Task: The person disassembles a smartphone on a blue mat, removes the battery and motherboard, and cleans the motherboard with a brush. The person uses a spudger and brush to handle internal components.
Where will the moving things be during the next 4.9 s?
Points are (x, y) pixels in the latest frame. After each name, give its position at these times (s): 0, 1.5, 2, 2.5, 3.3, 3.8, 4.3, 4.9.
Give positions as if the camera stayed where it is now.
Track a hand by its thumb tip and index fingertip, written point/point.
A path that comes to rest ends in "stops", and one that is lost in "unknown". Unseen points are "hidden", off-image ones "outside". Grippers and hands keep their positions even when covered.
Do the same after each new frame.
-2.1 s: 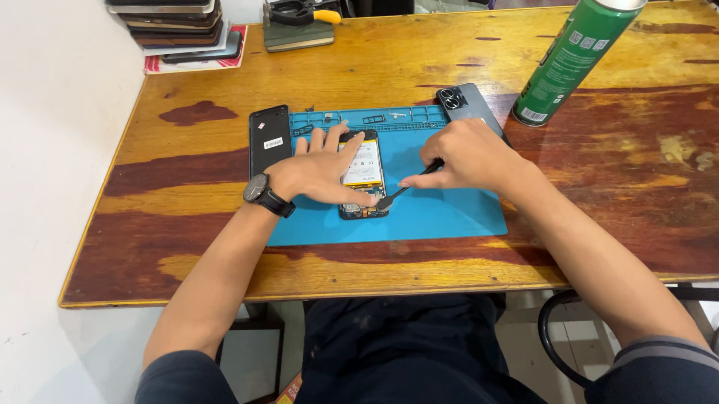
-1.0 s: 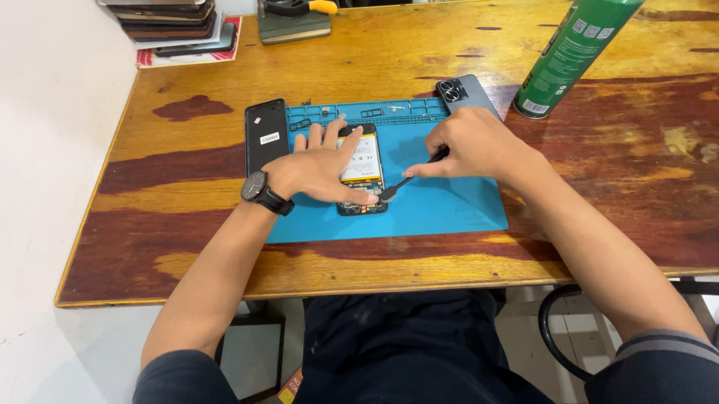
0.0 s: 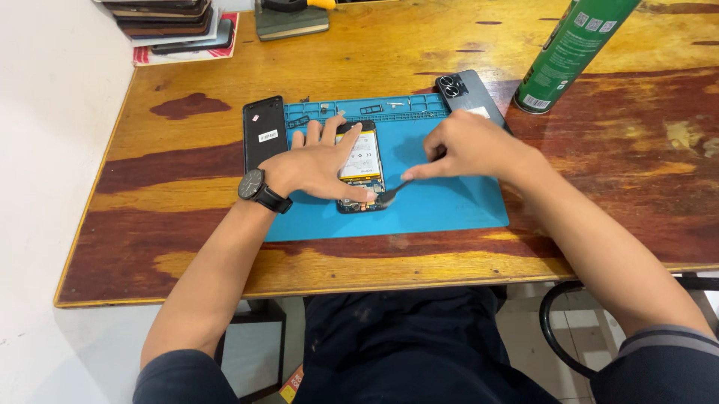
opened smartphone with exposed internals: (361, 168) (361, 170) (361, 168) (361, 169) (367, 183) (372, 180) stops
black-handled cleaning brush: (417, 174) (417, 164) (417, 160) (412, 159) (417, 140) stops
white phone battery with yellow edges: (361, 155) (361, 155) (359, 157) (357, 159) (358, 178) (366, 179) stops
left hand: (368, 209)/(352, 128) (343, 229)/(355, 128) (349, 231)/(350, 131) (352, 234)/(347, 133) (359, 212)/(364, 161) (379, 207)/(362, 161) (382, 209)/(374, 157) (381, 210)/(370, 158)
right hand: (411, 181)/(445, 166) (405, 168)/(439, 161) (408, 164)/(443, 159) (405, 163)/(437, 158) (417, 147)/(422, 134) (402, 168)/(435, 175) stops

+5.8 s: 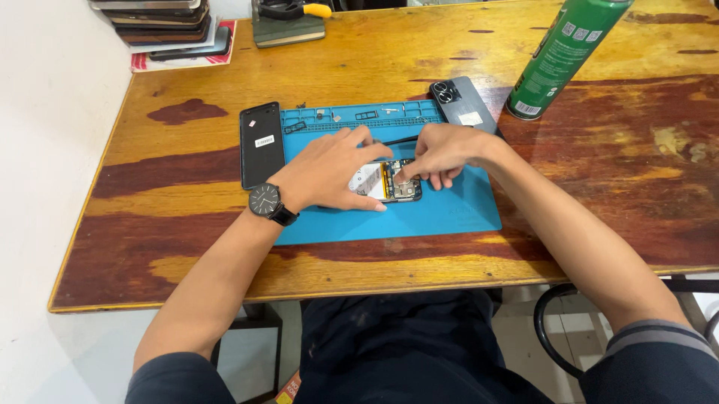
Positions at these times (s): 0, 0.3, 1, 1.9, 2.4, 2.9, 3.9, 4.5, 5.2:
white phone battery with yellow edges: (364, 182) (358, 180) (346, 182) (341, 183) (351, 181) (353, 181) (378, 171) (366, 154) (338, 102)
left hand: (379, 213)/(387, 157) (379, 213)/(385, 170) (379, 213)/(384, 168) (378, 213)/(383, 168) (380, 214)/(385, 166) (379, 214)/(384, 167) (359, 199)/(354, 170) (354, 147)/(351, 147) (302, 66)/(308, 77)
right hand: (398, 183)/(429, 182) (396, 185)/(437, 191) (393, 189)/(438, 191) (392, 188)/(435, 192) (397, 192)/(436, 194) stops

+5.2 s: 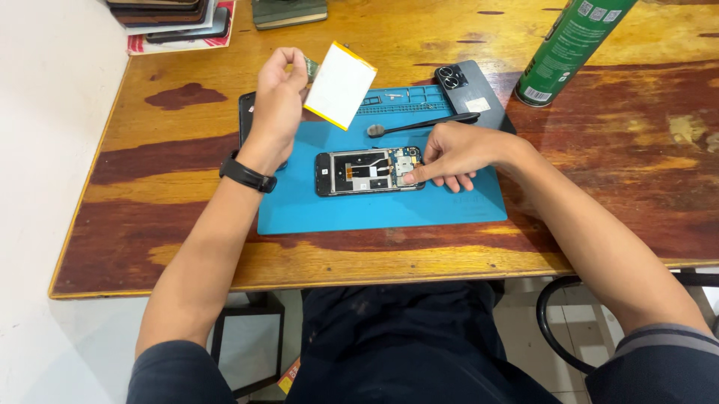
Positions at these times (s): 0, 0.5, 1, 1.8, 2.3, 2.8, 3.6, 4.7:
black-handled cleaning brush: (424, 123) (424, 123) (424, 123) (424, 123) (423, 126) (416, 118) (425, 138) (414, 159)
white phone battery with yellow edges: (339, 86) (343, 82) (344, 87) (327, 88) (308, 118) (298, 126) stops
left hand: (304, 49)/(311, 61) (304, 53)/(311, 61) (307, 60)/(316, 65) (321, 67)/(308, 56) (314, 95)/(317, 88) (346, 167)/(336, 134) (343, 205)/(344, 152) (351, 206)/(344, 151)
right hand: (406, 182)/(445, 188) (407, 182)/(444, 189) (408, 183)/(447, 189) (422, 203)/(454, 187) (423, 119)/(428, 106) (420, 127)/(423, 112) (425, 144)/(430, 138) (405, 168)/(437, 161)

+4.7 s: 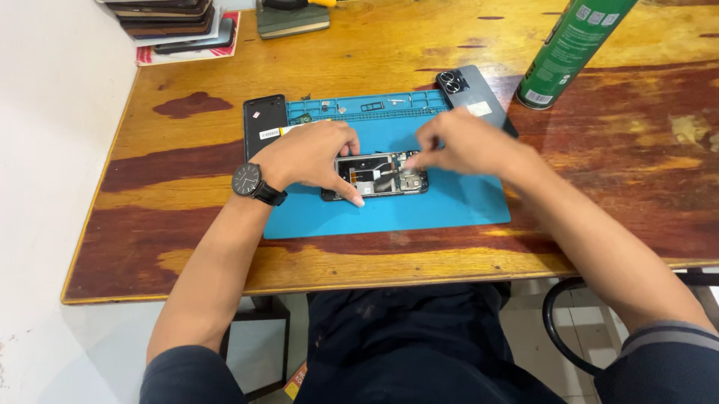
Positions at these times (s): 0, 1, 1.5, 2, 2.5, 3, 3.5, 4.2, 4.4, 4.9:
black-handled cleaning brush: (416, 163) (416, 161) (438, 135) (441, 104) (407, 139) (407, 139) (407, 139) (418, 135) (426, 125) (431, 130)
left hand: (354, 210)/(346, 157) (369, 201)/(369, 158) (380, 186)/(382, 164) (397, 199)/(402, 166) (382, 198)/(367, 171) (382, 201)/(389, 161) (384, 201)/(377, 162) (388, 200)/(383, 162) (393, 199)/(390, 165) (403, 200)/(393, 181)
right hand: (407, 172)/(438, 164) (406, 173)/(434, 161) (436, 119)/(459, 126) (428, 91)/(457, 111) (397, 181)/(417, 142) (403, 181)/(420, 141) (394, 172)/(416, 137) (405, 156)/(417, 139) (419, 146)/(430, 139) (425, 139)/(430, 130)

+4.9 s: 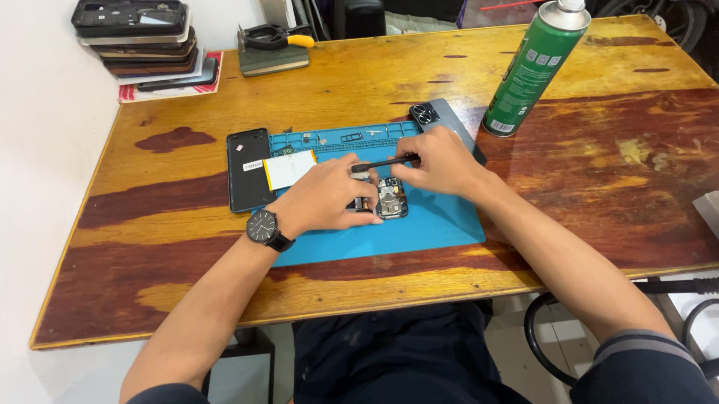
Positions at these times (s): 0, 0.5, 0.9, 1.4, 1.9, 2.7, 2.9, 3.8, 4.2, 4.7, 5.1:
black-handled cleaning brush: (399, 160) (401, 175) (401, 186) (394, 201) (387, 212) (391, 190) (397, 181) (388, 206) stops
left hand: (378, 226)/(368, 208) (375, 227)/(365, 213) (372, 226)/(363, 213) (375, 226)/(371, 210) (371, 222)/(384, 208) (378, 224)/(376, 194) (374, 227)/(374, 189) (357, 218)/(354, 194) stops
right hand: (396, 168)/(401, 160) (404, 193)/(408, 194) (413, 208)/(407, 206) (408, 216)/(402, 210) (407, 226)/(403, 216) (403, 196)/(399, 183) (403, 193)/(397, 177) (406, 221)/(400, 211) stops

